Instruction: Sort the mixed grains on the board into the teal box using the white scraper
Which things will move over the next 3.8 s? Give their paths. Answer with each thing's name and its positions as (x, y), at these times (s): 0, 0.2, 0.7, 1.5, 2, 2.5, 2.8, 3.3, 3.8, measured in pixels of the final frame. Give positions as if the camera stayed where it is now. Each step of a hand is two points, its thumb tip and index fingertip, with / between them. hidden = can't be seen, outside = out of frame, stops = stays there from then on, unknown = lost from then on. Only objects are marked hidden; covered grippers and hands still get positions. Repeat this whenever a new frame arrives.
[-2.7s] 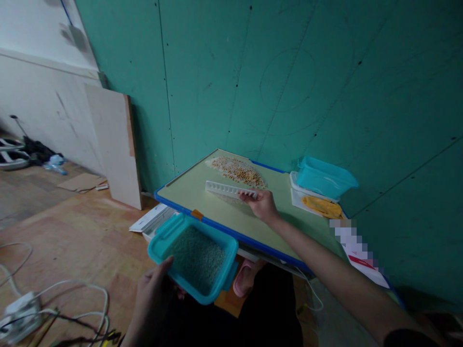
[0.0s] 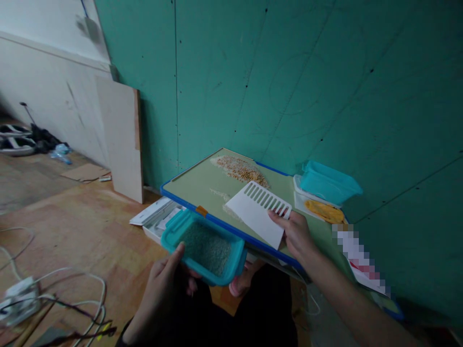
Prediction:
white slotted scraper: (258, 212) (252, 212) (255, 203) (238, 206) (254, 194) (240, 208) (242, 199) (229, 190) (226, 203)
teal box of rice: (205, 247) (203, 246) (201, 247) (199, 247) (194, 247) stops
left hand: (189, 241)/(194, 277) (183, 240)/(189, 276) (181, 240)/(185, 276) (180, 240)/(185, 273) (175, 241)/(175, 275) (175, 239)/(175, 270) (175, 239)/(175, 265) (174, 236)/(178, 271) (173, 238)/(178, 271)
right hand: (267, 211)/(269, 210) (261, 211)/(264, 210) (265, 204)/(268, 203) (248, 206)/(251, 205) (261, 193)/(267, 191) (250, 206)/(252, 204) (251, 197)/(255, 194) (235, 190)/(242, 186) (235, 201)/(240, 197)

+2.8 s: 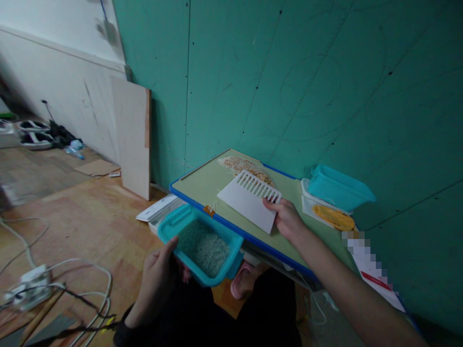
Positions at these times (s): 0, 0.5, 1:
white slotted scraper: (250, 200) (237, 192) (234, 204)
right hand: (260, 199)/(263, 197) (243, 191)/(250, 188) (244, 202)/(248, 199)

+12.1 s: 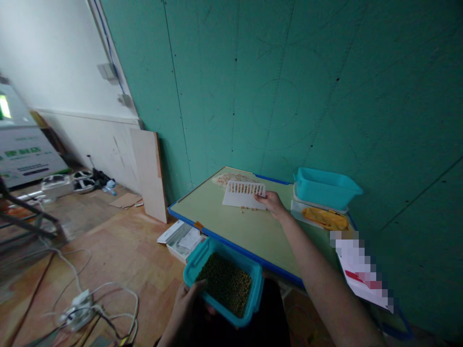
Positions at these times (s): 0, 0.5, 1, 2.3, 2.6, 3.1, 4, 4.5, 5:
white slotted scraper: (245, 195) (247, 197) (264, 207) (244, 190) (242, 192) (235, 199) (253, 185) (251, 190) (246, 192)
teal box of beans: hidden (224, 280) (222, 278) (211, 269) (207, 267) (203, 265) (213, 272) (217, 280) (216, 281)
right hand: (251, 196)/(253, 195) (254, 199)/(256, 198) (273, 212)/(273, 213) (249, 194)/(254, 200) (248, 196)/(252, 201) (239, 202)/(243, 203) (258, 187)/(261, 190) (258, 193)/(260, 196) (252, 195)/(255, 198)

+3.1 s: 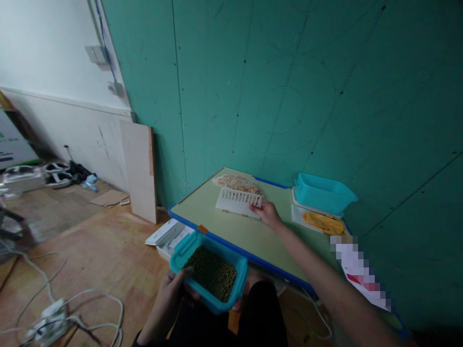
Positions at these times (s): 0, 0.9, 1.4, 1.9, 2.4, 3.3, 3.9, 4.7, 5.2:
white slotted scraper: (239, 202) (256, 189) (254, 193) (250, 195) (244, 199) (263, 214) (263, 241) (255, 194) (276, 193)
teal box of beans: (209, 271) (219, 278) (226, 287) (222, 288) (218, 285) (221, 284) (227, 280) (207, 271) (216, 279)
left hand: (195, 265)/(193, 290) (207, 271)/(202, 293) (214, 281)/(206, 307) (208, 282)/(203, 302) (203, 279)/(200, 301) (208, 280)/(204, 310) (214, 271)/(211, 298) (194, 266)/(192, 289) unknown
right hand: (244, 205)/(247, 206) (262, 190)/(263, 194) (261, 196)/(262, 199) (256, 198)/(257, 202) (251, 203)/(252, 203) (270, 222)/(273, 230) (275, 252)/(270, 255) (263, 201)/(264, 200) (281, 198)/(283, 199)

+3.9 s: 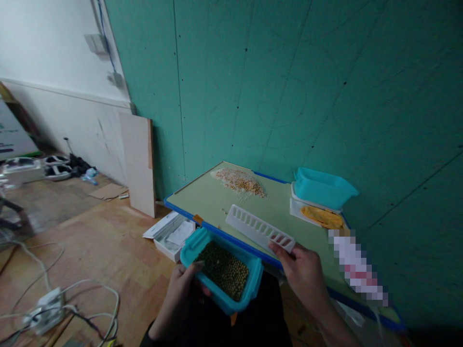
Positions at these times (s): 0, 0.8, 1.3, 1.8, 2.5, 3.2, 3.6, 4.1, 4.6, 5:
white slotted scraper: (260, 230) (253, 184) (275, 186) (267, 188) (259, 189) (254, 191) (249, 194) (289, 207) (284, 216) (280, 220)
teal box of beans: (221, 269) (201, 259) (210, 267) (220, 275) (221, 277) (223, 279) (224, 279) (229, 284) (222, 271) (219, 263)
left hand: (208, 259)/(204, 286) (188, 254)/(185, 276) unknown
right hand: (270, 241)/(266, 245) (261, 192)/(262, 192) (280, 191)/(282, 192) (274, 193)/(276, 196) (267, 194)/(268, 197) (260, 196)/(262, 199) (256, 198)/(259, 200) (297, 213)/(297, 221) (293, 227)/(291, 237) (289, 228)/(287, 238)

